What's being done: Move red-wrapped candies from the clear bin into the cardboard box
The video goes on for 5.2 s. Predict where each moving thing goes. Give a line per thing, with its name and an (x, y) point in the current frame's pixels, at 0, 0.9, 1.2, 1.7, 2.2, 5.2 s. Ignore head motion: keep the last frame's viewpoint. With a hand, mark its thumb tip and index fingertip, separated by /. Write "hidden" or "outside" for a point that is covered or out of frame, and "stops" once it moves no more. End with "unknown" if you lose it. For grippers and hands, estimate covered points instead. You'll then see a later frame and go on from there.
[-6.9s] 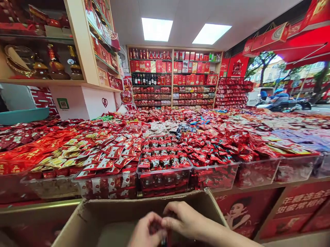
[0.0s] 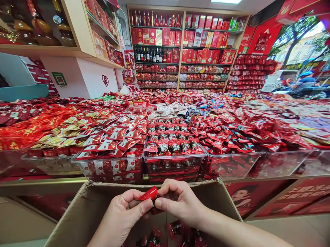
red and black wrapped candy: (153, 198) (150, 200) (147, 200) (148, 203) (143, 197) hidden
left hand: (154, 199)/(152, 201) (147, 194)/(138, 169) (148, 189)/(138, 171) (148, 190)/(140, 173) (127, 184)/(130, 179) unknown
right hand: (156, 204)/(160, 200) (158, 195)/(161, 192) (156, 205)/(160, 203) (154, 209)/(160, 207) (154, 202)/(161, 201) unknown

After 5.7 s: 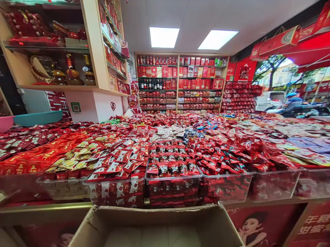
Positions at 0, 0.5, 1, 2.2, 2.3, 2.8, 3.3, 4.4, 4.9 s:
red and black wrapped candy: hidden (164, 239) (157, 231) (157, 223) (158, 223) (171, 135) (168, 141) (166, 143) (167, 144)

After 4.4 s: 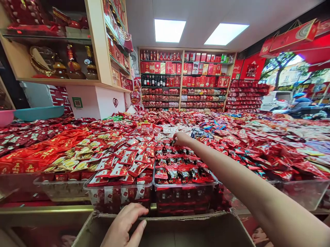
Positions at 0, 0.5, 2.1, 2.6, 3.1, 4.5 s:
red and black wrapped candy: hidden hidden hidden hidden (173, 244) (167, 234)

